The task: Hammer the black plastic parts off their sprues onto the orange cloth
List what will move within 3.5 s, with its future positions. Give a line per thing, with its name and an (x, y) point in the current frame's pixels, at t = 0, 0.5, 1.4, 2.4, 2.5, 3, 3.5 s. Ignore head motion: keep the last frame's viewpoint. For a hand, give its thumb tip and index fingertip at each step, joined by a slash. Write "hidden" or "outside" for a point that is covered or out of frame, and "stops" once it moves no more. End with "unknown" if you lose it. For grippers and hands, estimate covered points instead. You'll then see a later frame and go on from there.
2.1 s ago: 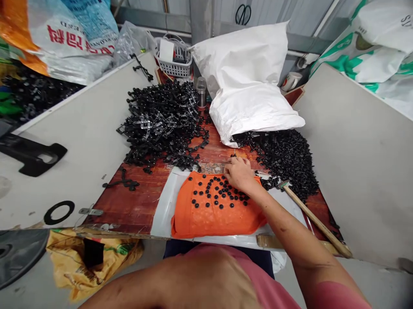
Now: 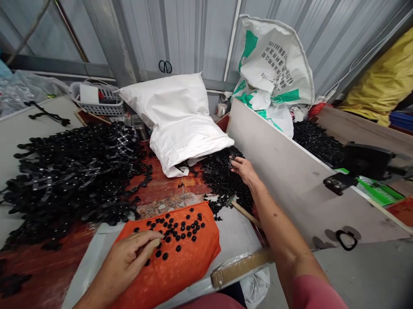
wooden-handled hammer: (253, 220) (253, 220) (253, 220) (253, 220) (253, 220) (256, 217) (239, 229)
small black plastic sprue with parts: (232, 160) (190, 188) (189, 210) (100, 272) (100, 276) (118, 267) (121, 266)
left hand: (160, 239)/(164, 238) (185, 196)/(189, 180) (175, 207)/(179, 206) (98, 281)/(105, 281) (93, 282)/(97, 285) (109, 274)/(114, 279) (114, 273)/(120, 274)
right hand: (228, 158)/(228, 158) (192, 188)/(190, 178) (207, 217)/(198, 217) (226, 224)/(226, 216) (240, 221)/(244, 215) (242, 210)/(247, 208) (228, 228)/(225, 221)

